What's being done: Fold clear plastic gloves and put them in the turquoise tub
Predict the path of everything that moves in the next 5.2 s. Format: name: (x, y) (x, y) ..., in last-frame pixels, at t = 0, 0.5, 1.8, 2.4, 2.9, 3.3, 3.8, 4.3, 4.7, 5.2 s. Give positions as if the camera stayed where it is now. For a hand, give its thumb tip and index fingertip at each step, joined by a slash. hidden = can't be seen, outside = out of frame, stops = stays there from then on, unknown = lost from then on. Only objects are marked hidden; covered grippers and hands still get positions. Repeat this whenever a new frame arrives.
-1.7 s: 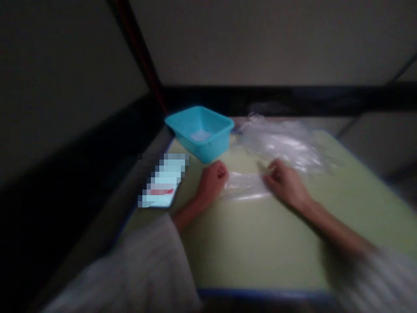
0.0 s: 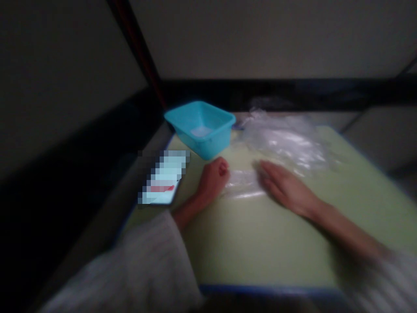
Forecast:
left hand: (225, 173)/(227, 172) (221, 170)/(225, 167) (254, 205)/(245, 178) (246, 206)/(238, 177) (233, 196)/(240, 171) (219, 181)/(228, 164) (256, 230)/(266, 198) (256, 232)/(265, 198) (257, 234)/(266, 199) (257, 235)/(266, 202)
right hand: (266, 183)/(258, 166) (258, 196)/(251, 172) (256, 195)/(252, 173) (256, 196)/(251, 174) (271, 171)/(263, 169) (274, 186)/(271, 187) (272, 188)/(272, 192) (271, 190)/(275, 195) stops

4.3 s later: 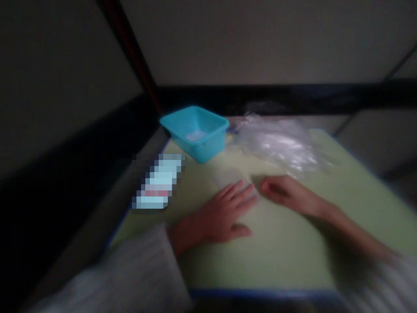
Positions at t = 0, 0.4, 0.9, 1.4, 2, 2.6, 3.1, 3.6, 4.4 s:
folded clear plastic glove: (236, 184) (236, 184) (237, 185) (237, 185) (242, 192) (241, 193) (249, 199) (249, 202) (250, 192)
left hand: (251, 235)/(259, 201) (251, 237)/(260, 202) (251, 238)/(261, 204) (253, 247)/(262, 202) unknown
right hand: (264, 192)/(268, 198) (262, 194)/(269, 199) (262, 194)/(269, 199) (262, 195)/(269, 200) (265, 200)/(265, 203) (263, 200)/(268, 206) (267, 217)/(275, 223) (271, 223)/(262, 224) (262, 202)/(265, 190)

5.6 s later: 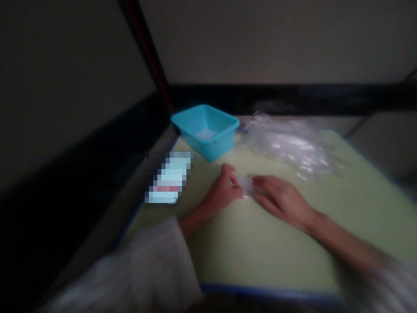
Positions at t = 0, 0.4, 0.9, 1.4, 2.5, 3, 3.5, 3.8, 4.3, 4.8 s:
folded clear plastic glove: (248, 186) (247, 186) (248, 187) (251, 190) (251, 187) (252, 187) (250, 186) (248, 187) (258, 191) (256, 191)
left hand: (240, 192)/(234, 174) (241, 190)/(235, 174) (238, 189)/(237, 178) (254, 208)/(252, 184) (252, 211)/(258, 188) (249, 214)/(256, 185) (245, 208)/(248, 177) (244, 202)/(248, 181) (247, 190)/(242, 189) (244, 183)/(240, 183)
right hand: (257, 198)/(251, 188) (249, 215)/(242, 186) (250, 216)/(244, 184) (251, 215)/(247, 181) (259, 214)/(253, 180) (258, 212)/(252, 179) (263, 196)/(255, 194) (261, 191)/(255, 191) (264, 181)/(267, 188) (262, 180)/(262, 188)

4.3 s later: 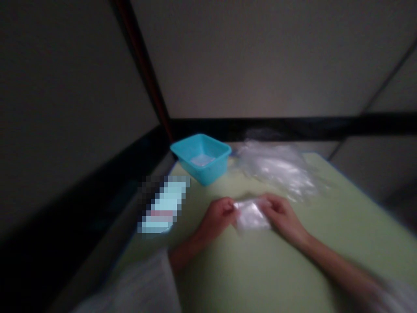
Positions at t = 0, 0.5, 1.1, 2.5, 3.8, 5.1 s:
folded clear plastic glove: (251, 215) (250, 214) (250, 212) (247, 208) (262, 181) hidden
turquoise plastic tub: (201, 158) (201, 158) (201, 158) (201, 159) (254, 189) (258, 195)
left hand: (241, 214)/(236, 214) (238, 207)/(235, 207) (241, 217)/(246, 207) (196, 168)/(194, 172) (219, 200)/(223, 198) (220, 203)/(224, 202)
right hand: (256, 204)/(260, 211) (255, 204)/(256, 211) (254, 210)/(251, 202) (253, 209)/(249, 200) (268, 179)/(254, 161) unknown

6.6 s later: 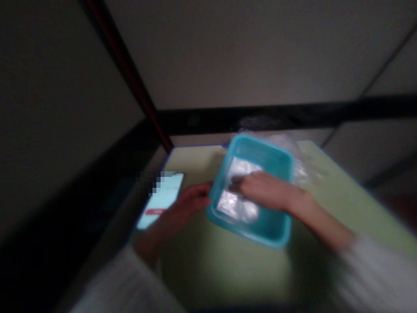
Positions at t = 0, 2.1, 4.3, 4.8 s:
folded clear plastic glove: (240, 193) (239, 197) (193, 156) (193, 156)
turquoise plastic tub: (251, 191) (251, 196) hidden (196, 153)
right hand: (240, 191)/(236, 195) (256, 208)/(228, 211) (271, 177)/(270, 166) (270, 181)/(265, 166)

